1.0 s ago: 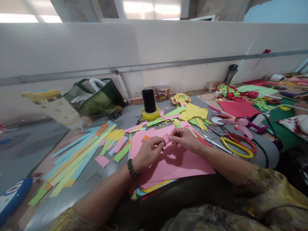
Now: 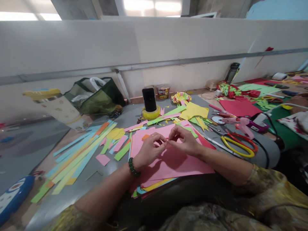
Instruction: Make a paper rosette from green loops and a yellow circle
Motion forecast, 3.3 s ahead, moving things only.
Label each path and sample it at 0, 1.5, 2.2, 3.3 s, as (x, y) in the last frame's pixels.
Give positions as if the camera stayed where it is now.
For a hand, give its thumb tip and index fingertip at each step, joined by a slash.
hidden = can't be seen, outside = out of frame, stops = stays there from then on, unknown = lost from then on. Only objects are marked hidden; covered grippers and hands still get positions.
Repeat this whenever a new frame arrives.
left hand: (167, 143)/(166, 145) (154, 136)/(153, 128) (119, 143)/(112, 143) unknown
right hand: (167, 142)/(170, 139) (199, 122)/(195, 128) unknown

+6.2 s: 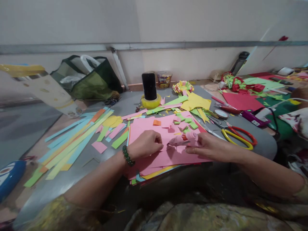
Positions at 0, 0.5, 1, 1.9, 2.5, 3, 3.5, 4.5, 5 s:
pink hot glue gun: (186, 139) (196, 139) (211, 138) (246, 115) (255, 116) stops
small pink paper piece: (164, 148) (164, 148) (164, 146) (164, 128) (166, 129) (167, 126) (167, 126) (167, 126) (169, 128)
left hand: (160, 146)/(160, 150) (160, 146)/(160, 150) (160, 145)/(161, 146) (169, 132)/(158, 132) (171, 134)/(161, 134) (172, 132)/(165, 133) (171, 131)/(163, 132) (171, 130)/(166, 132) (167, 132)/(166, 135)

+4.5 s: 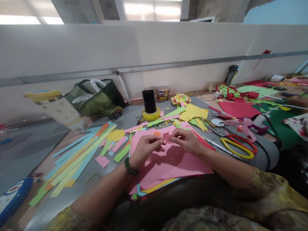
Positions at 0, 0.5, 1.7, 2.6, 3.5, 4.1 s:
small pink paper piece: (166, 137) (168, 140) (167, 142) (167, 144) (155, 139) (162, 140)
left hand: (169, 141)/(165, 143) (166, 144)/(165, 146) (165, 145)/(166, 151) (169, 144)/(165, 146) (156, 139)/(154, 135) (163, 144)/(162, 137)
right hand: (167, 138)/(171, 141) (166, 141)/(173, 142) (167, 144)/(172, 140) (167, 146)/(169, 146) (195, 112)/(193, 121) (171, 137)/(167, 130)

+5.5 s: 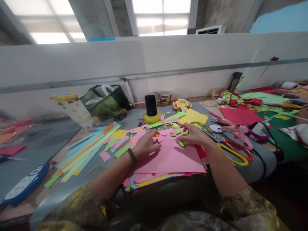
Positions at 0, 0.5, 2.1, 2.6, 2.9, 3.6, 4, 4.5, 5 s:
small pink paper piece: (121, 142) (121, 142) (119, 145) (123, 142) (119, 140) (152, 138) (152, 139) (159, 129) (155, 135)
left hand: (158, 144)/(159, 137) (159, 142)/(162, 136) (125, 143)/(119, 139) (125, 145)/(120, 140) (124, 142)/(117, 139) (158, 139)/(152, 141) (158, 135)/(153, 141) (133, 135)/(124, 140) (160, 133)/(154, 139)
right hand: (177, 138)/(179, 130) (180, 131)/(178, 129) (170, 117)/(171, 117) (170, 118)/(170, 118) (170, 118)/(170, 118) (153, 130)/(159, 134) (155, 133)/(156, 128) (160, 122)/(163, 121) (156, 128)/(159, 126)

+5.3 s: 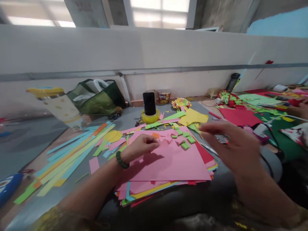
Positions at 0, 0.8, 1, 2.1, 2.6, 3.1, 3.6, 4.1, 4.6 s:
pink hot glue gun: (248, 131) (220, 140) (215, 141) (178, 150) (199, 139) (225, 134) (240, 131) (241, 133) (241, 133)
small pink paper piece: (161, 145) (164, 155) (165, 156) (164, 157) (164, 155) (156, 136) (157, 134) (160, 135) (157, 131)
left hand: (162, 146)/(154, 150) (155, 158)/(156, 160) (156, 158)/(159, 159) (156, 158)/(160, 158) (156, 159)/(158, 157) (159, 143)/(153, 146) (161, 141)/(151, 143) (163, 143)/(154, 147) (158, 136)/(151, 141)

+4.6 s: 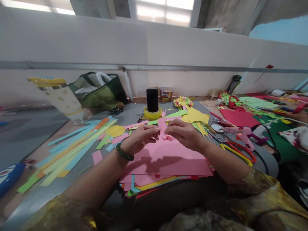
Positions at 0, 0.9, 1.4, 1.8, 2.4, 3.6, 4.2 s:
small pink paper piece: (162, 127) (163, 130) (164, 132) (164, 133) (163, 132) (160, 135) (160, 135)
left hand: (165, 131)/(156, 136) (161, 134)/(159, 141) (161, 135)/(161, 142) (162, 135)/(165, 141) (164, 133)/(163, 135) (154, 131)/(153, 127) (156, 135)/(157, 128)
right hand: (168, 132)/(164, 136) (163, 130)/(169, 131) (163, 132)/(169, 128) (164, 132)/(169, 128) (161, 134)/(167, 130) (181, 111)/(181, 120) (180, 113)/(175, 124)

